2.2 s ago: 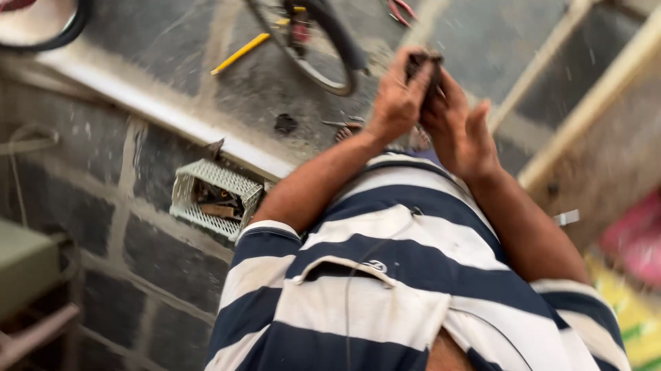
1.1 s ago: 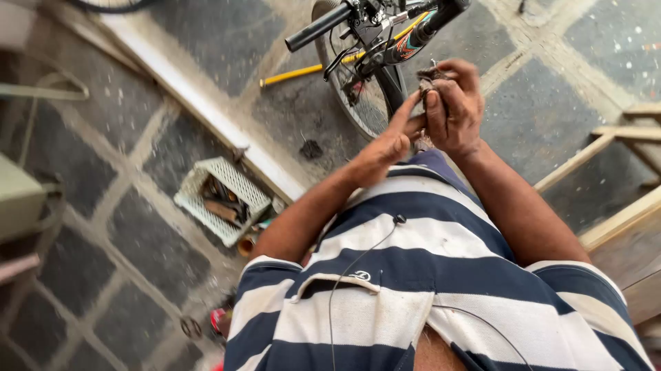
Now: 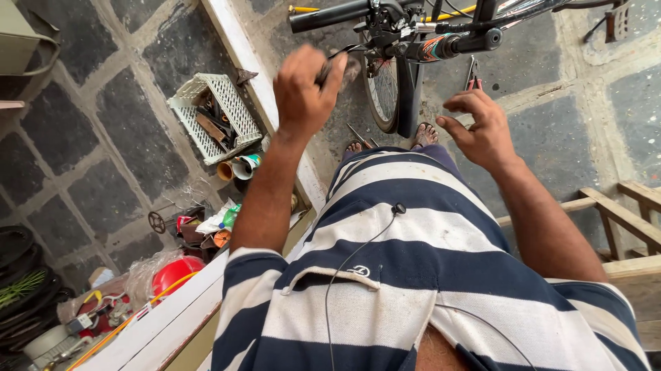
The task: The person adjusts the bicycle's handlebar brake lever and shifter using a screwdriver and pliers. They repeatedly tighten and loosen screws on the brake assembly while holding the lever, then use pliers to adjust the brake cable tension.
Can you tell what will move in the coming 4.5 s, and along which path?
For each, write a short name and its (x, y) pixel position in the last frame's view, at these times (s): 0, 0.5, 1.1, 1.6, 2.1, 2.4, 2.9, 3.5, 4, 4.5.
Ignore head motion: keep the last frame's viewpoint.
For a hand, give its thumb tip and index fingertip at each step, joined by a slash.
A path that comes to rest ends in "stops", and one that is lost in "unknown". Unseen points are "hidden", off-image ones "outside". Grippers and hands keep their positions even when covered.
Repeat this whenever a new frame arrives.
dirty brown rag: (339, 70) (331, 62) (362, 57) (374, 54) (371, 51) (370, 52) (371, 52) (370, 51) (370, 50) (379, 30)
black bicycle with orange and teal decals: (440, 46) (443, 41) (485, 46) (490, 47) (483, 46) (479, 47) (477, 45) stops
left hand: (342, 60)/(327, 67) outside (426, 6)/outside (433, 2)/outside outside outside outside outside outside outside
right hand: (436, 119)/(445, 107) (412, 110)/(420, 97) (428, 53)/(430, 45) (433, 36)/(430, 22) stops

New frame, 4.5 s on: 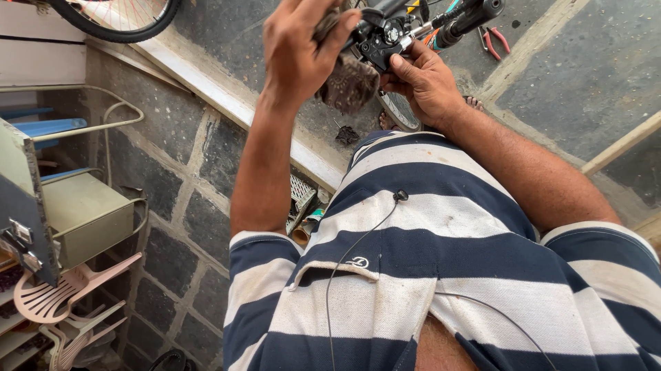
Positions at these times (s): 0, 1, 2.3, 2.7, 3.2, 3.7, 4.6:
dirty brown rag: (347, 78) (364, 124) (374, 248) (377, 226) (387, 209) (380, 217) (355, 177)
long screwdriver with orange-brown handle: hidden hidden (412, 137) (412, 137) (412, 137) (401, 156) (416, 180)
left hand: (358, 17)/outside (372, 126)/(359, 89) (365, 236)/(362, 238) (354, 219)/(362, 219) (377, 204)/(386, 210) (374, 211)/(381, 212) (335, 187)/(343, 176)
right hand: (396, 57)/(388, 46) (370, 134)/(376, 124) (528, 129)/(530, 121) (443, 152)/(445, 138) (411, 171)/(401, 165) (397, 166)/(390, 163) (404, 188)/(406, 192)

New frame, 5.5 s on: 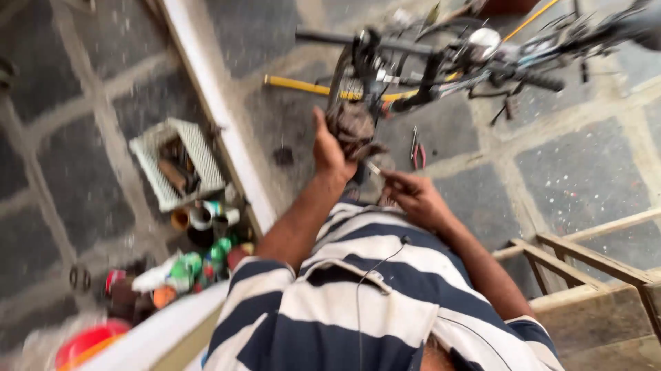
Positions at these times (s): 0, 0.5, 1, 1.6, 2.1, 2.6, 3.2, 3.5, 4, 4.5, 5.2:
dirty brown rag: (353, 126) (331, 126) (361, 110) (356, 108) (357, 106) (357, 107) (359, 115) (364, 111) stops
long screwdriver with orange-brown handle: (379, 173) (428, 176) (419, 133) (405, 128) (402, 125) (404, 119) (413, 125) (418, 120) (411, 116) stops
black bicycle with orange and teal decals: (439, 82) (439, 82) (402, 77) (396, 79) (395, 77) (393, 78) (389, 80) (394, 82) (395, 83) stops
left hand: (316, 114)/(351, 108) (317, 104)/(329, 104) (359, 93)/(347, 76) (350, 92)/(331, 67) (350, 92)/(327, 68) (349, 93)/(330, 73) (354, 96)/(335, 73) (356, 93)/(352, 85) (359, 93)/(356, 89) (361, 89)/(359, 87) (361, 88)/(358, 86)
right hand: (390, 193)/(382, 177) (438, 184)/(436, 170) (422, 138)/(421, 126) (411, 128)/(408, 119) (409, 128)/(406, 120) (412, 122)/(406, 112) (417, 126)/(415, 114) (422, 123)/(423, 112) (417, 120)/(413, 109) (421, 120)/(416, 107) (424, 121)/(417, 109)

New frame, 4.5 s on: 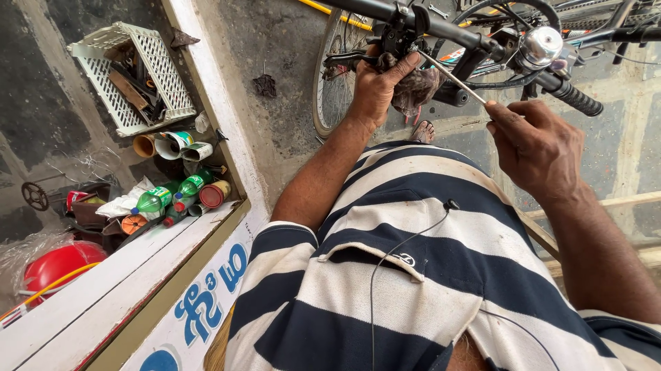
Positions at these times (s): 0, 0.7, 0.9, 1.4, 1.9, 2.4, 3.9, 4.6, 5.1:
dirty brown rag: (414, 91) (415, 89) (414, 91) (414, 89) (403, 73) (416, 68) (412, 67) (423, 73) (419, 76)
long screwdriver with orange-brown handle: (467, 90) (467, 88) (466, 88) (457, 89) (467, 74) (465, 76) (479, 68) (478, 76) (473, 75)
black bicycle with orange and teal decals: (469, 64) (473, 63) (472, 63) (471, 65) (500, 49) (514, 51) (504, 44) (488, 44) (483, 51)
left hand: (412, 62)/(408, 54) (413, 61)/(408, 53) (412, 61)/(408, 54) (402, 55)/(403, 53) (392, 32)/(392, 13) (401, 27)/(403, 14) (396, 30)/(397, 23) (421, 43)/(418, 30) (423, 47)/(417, 35)
right hand: (490, 123)/(488, 105) (493, 124)/(489, 107) (490, 122)/(486, 108) (484, 119)/(471, 105) (483, 120)/(477, 93) (490, 112)/(482, 89) (492, 110)/(496, 85) (495, 112)/(498, 98) (492, 109)/(493, 94)

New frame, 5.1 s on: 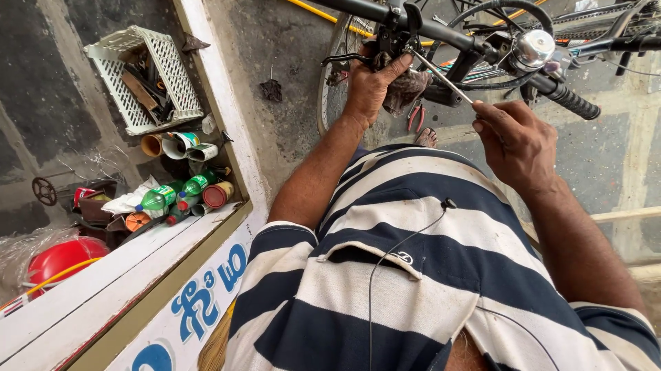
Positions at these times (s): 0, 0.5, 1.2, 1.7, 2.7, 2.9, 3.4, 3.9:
right hand: (474, 121)/(475, 107) (471, 121)/(472, 108) (468, 118)/(463, 102) (472, 120)/(471, 106) (492, 114)/(490, 101) (491, 114)/(492, 102) (489, 112)/(490, 101) (496, 123)/(486, 102)

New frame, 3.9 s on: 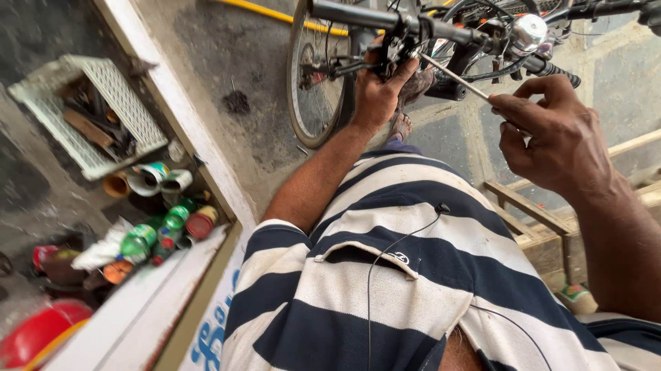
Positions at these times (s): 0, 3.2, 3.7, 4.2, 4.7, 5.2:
dirty brown rag: (416, 82) (420, 77) (425, 84) (410, 92) (404, 99) (404, 97)
long screwdriver with orange-brown handle: (471, 87) hidden (590, 30) (529, 126) (449, 94) (451, 91)
black bicycle with orange and teal decals: (465, 58) (479, 40) (469, 58) (467, 66) (464, 75) (464, 74)
left hand: (413, 66)/(403, 48) (416, 54)/(412, 49) (423, 57)/(416, 50) (406, 62)/(402, 52) (399, 68)/(392, 55) (401, 69)/(394, 58)

